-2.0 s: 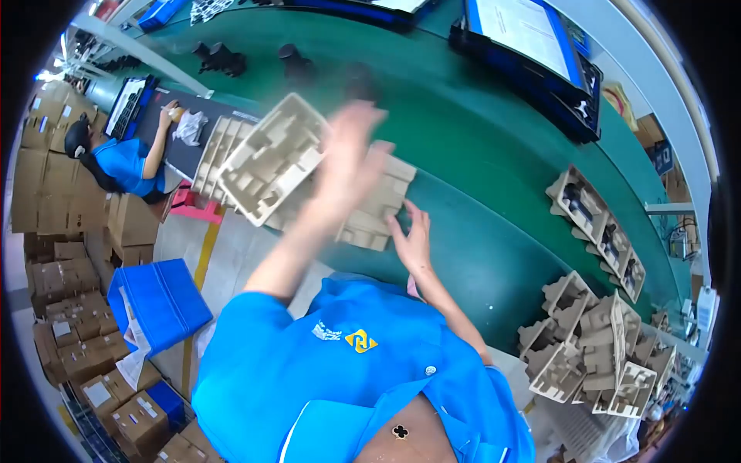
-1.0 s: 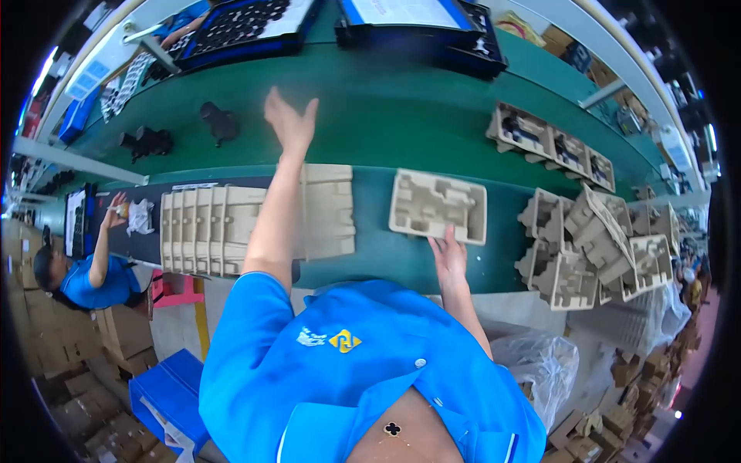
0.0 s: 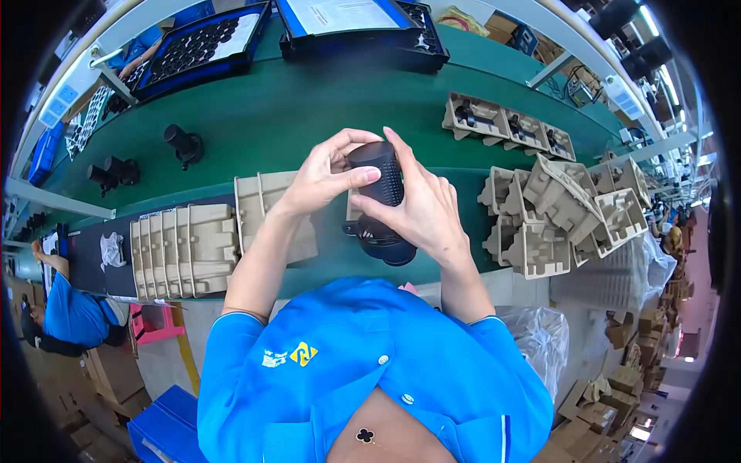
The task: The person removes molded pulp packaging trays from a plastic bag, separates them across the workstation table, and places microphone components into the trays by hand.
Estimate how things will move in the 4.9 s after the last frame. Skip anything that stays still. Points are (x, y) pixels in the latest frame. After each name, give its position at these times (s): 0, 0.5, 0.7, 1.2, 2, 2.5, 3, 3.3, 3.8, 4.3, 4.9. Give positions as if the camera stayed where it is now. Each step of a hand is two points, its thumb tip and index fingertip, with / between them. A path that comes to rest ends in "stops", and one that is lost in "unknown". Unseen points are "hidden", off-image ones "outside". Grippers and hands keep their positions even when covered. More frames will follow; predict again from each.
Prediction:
molded pulp tray: (354, 204) (354, 204) (354, 204) (354, 204) (354, 204) (354, 204) (412, 194) (424, 104) (504, 116) (550, 131) (550, 139)
black microphone with ring mount: (381, 203) (413, 199) (414, 195) (442, 194) (396, 208) (395, 208) (412, 197) (421, 106) (506, 115) (550, 129) (548, 123)
left hand: (374, 177)/(378, 144) (376, 218)/(403, 232) (382, 224)/(418, 245) (363, 215)/(369, 192) (346, 217)/(329, 171) (343, 200)/(337, 185) (356, 190)/(350, 183) (376, 104)/(368, 102) (471, 118)/(469, 117) (530, 133)/(529, 134) (257, 166)/(246, 153)
right hand: (359, 203)/(396, 128) (388, 179)/(436, 122) (394, 177)/(440, 123) (439, 190)/(457, 138) (433, 220)/(442, 172) (413, 227)/(413, 194) (440, 216)/(447, 202) (441, 232)/(444, 220) (426, 225)/(427, 214) (429, 217)/(437, 207) (393, 197)/(401, 185)

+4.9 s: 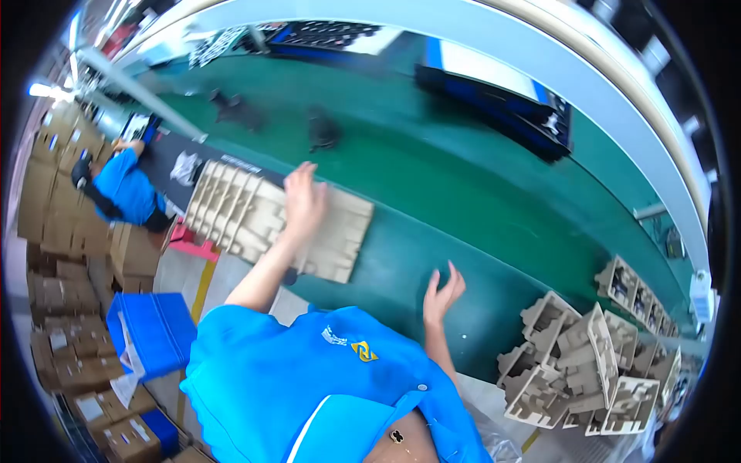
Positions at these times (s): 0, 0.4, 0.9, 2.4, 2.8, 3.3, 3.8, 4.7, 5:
molded pulp tray: (345, 237) (344, 233) (453, 274) (406, 320) stops
molded pulp tray: (313, 237) (307, 226) (313, 225) (322, 267) stops
black microphone with ring mount: (322, 128) (322, 128) (322, 128) (404, 222) (423, 300) (430, 307) (426, 306) stops
left hand: (323, 184)/(318, 167) (302, 239)/(293, 218) (321, 240)/(329, 217) (388, 198)/(414, 169) (372, 213)/(409, 198) (368, 294)/(399, 334) (383, 299)/(401, 347) (372, 321)/(375, 272) (364, 308)/(365, 275)
right hand: (436, 273)/(451, 265) (343, 248)/(367, 246) (456, 301)/(456, 288) (404, 273)/(418, 254) (401, 304)/(490, 259) (420, 331)/(497, 280) (424, 305)/(501, 289) (468, 318)/(483, 293) (459, 320)/(474, 295)

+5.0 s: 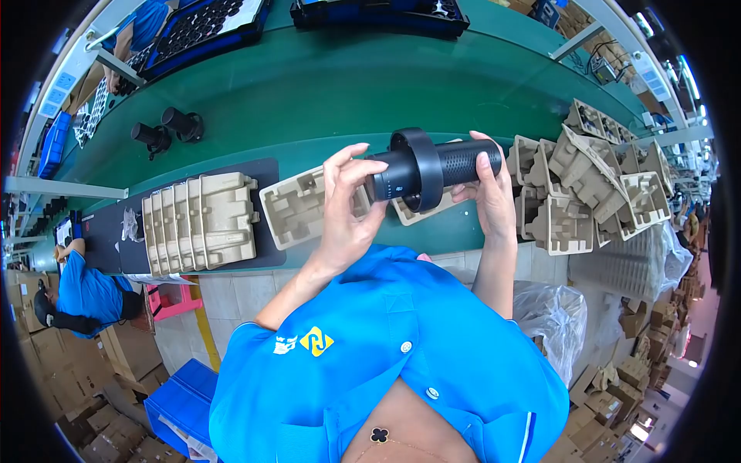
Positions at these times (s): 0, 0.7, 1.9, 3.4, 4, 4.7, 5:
molded pulp tray: (426, 204) (426, 204) (426, 204) (471, 78) (492, 85) stops
black microphone with ring mount: (434, 168) (430, 185) (428, 183) (472, 83) (489, 84) stops
black microphone with ring mount: (183, 124) (183, 124) (183, 124) (186, 105) (294, 66) (398, 148) (409, 165)
left hand: (385, 200)/(374, 155) (396, 221)/(390, 163) (347, 188)/(332, 167) (205, 100)/(176, 102) (339, 91)/(298, 44) (328, 180)/(365, 179) (332, 190)/(337, 168)
right hand: (478, 154)/(471, 138) (456, 212)/(503, 129) (456, 185)/(439, 162) (476, 90)/(490, 77) (324, 111)/(335, 49) (419, 150)/(415, 79) (432, 163)/(432, 89)

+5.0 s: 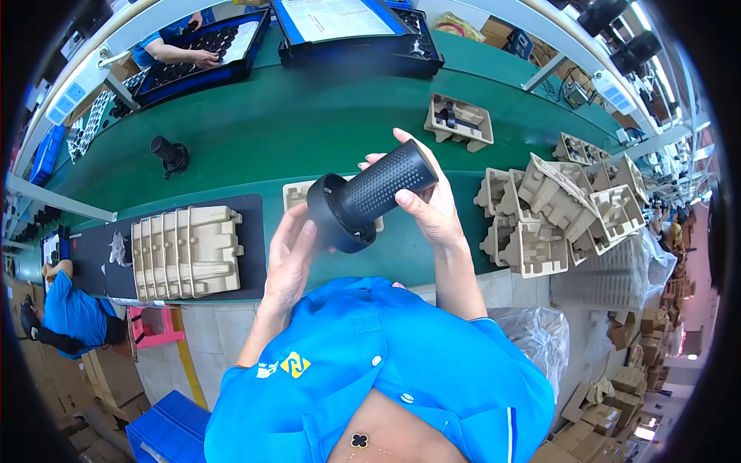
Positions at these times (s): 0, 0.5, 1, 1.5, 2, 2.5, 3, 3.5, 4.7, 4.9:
molded pulp tray: (304, 203) (304, 203) (304, 203) (304, 203) (341, 197) (400, 105) (432, 120) (455, 118) stops
black microphone with ring mount: (370, 197) (352, 207) (348, 209) (319, 216) (329, 212) (388, 114) (430, 124) (452, 118) stops
stack of nested pulp trays: (168, 253) (168, 253) (168, 253) (168, 253) (168, 253) (168, 253) (168, 253) (168, 253) (255, 235) (222, 242)
left hand: (311, 222)/(316, 203) (324, 238)/(279, 184) (298, 212)/(293, 179) (272, 215)/(269, 210) (294, 208)/(289, 203) (360, 99)/(359, 90) (343, 92)/(320, 78) (179, 143)/(153, 146) (215, 237)/(215, 225) (185, 252)/(184, 240)
right hand: (395, 196)/(398, 132) (395, 210)/(402, 162) (379, 232)/(400, 185) (342, 228)/(335, 198) (398, 203)/(414, 185) (422, 198)/(440, 193) (477, 129)/(479, 141) (322, 219)/(322, 213) (402, 231)/(404, 237) (411, 228)/(411, 233)

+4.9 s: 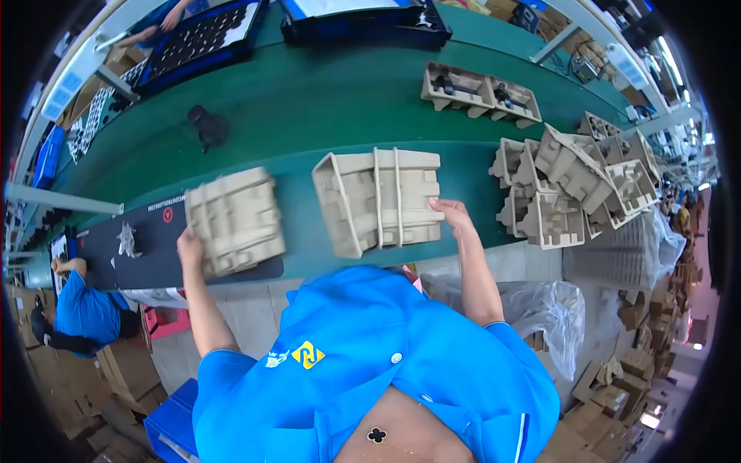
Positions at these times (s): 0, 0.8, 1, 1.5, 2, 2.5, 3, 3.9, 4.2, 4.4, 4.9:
black microphone with ring mount: (208, 126) (208, 126) (208, 126) (208, 126) (208, 126) (208, 126) (208, 126) (208, 126) (208, 126) (208, 126) (246, 116)
stack of nested pulp trays: (234, 222) (199, 232) stops
molded pulp tray: (346, 204) (281, 204) (275, 204) (275, 204) (275, 204) (275, 204) (275, 204) (281, 252) (293, 232) (280, 220) (281, 221)
molded pulp tray: (388, 197) (385, 198) (376, 194) (372, 168) (374, 163) (379, 165) (362, 163) stops
molded pulp tray: (418, 197) (420, 206) (413, 202) (410, 182) (414, 177) (437, 170) (457, 200) (456, 191) (454, 192) (463, 185) (463, 185)
left hand: (196, 235)/(194, 223) (270, 210)/(258, 184) (378, 194)/(362, 176) (368, 177)/(362, 168) (371, 167)/(363, 156) (350, 165)/(347, 155) (321, 180)/(290, 160) (297, 276)/(297, 261) (307, 260)/(310, 248) (289, 247)/(295, 229) (294, 254)/(288, 228)
right hand: (429, 198)/(429, 204) (428, 208)/(424, 212) (422, 203)/(420, 213) (420, 185)/(419, 187) (425, 181)/(425, 185) (449, 184)/(449, 183) (457, 219)/(448, 216) (468, 201)/(463, 202) (466, 201)/(464, 202) (480, 191)/(502, 189) (235, 119)/(234, 83)

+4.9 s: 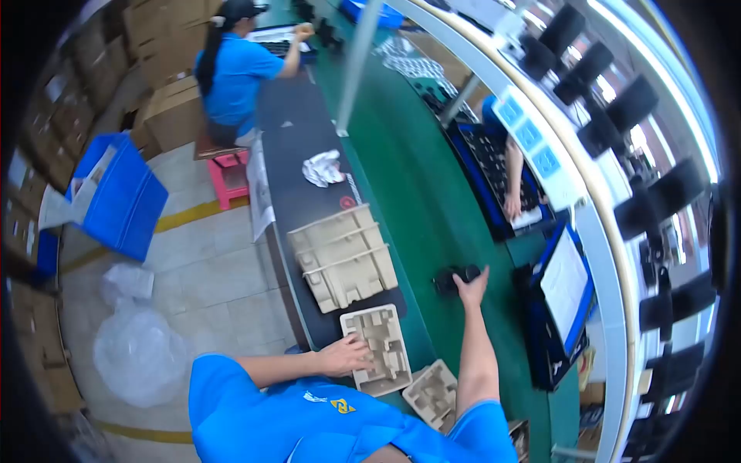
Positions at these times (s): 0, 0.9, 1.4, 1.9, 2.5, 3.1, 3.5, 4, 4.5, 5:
black microphone with ring mount: (456, 280) (478, 419) (460, 451) (439, 461) (456, 460) outside outside outside outside outside
left hand: (351, 368)/(375, 362) (442, 441)/(468, 396) (482, 412)/(488, 407) (470, 437)/(473, 439) outside/(483, 443) (458, 449)/(466, 440) (456, 460)/(464, 452) (480, 449)/(480, 451) (468, 457)/(470, 455) outside
right hand: (454, 272)/(485, 262) (490, 428)/(515, 403) (459, 450)/(493, 427) (436, 459)/(464, 434) outside/(475, 456) outside outside outside/(475, 455) outside/(458, 452) outside

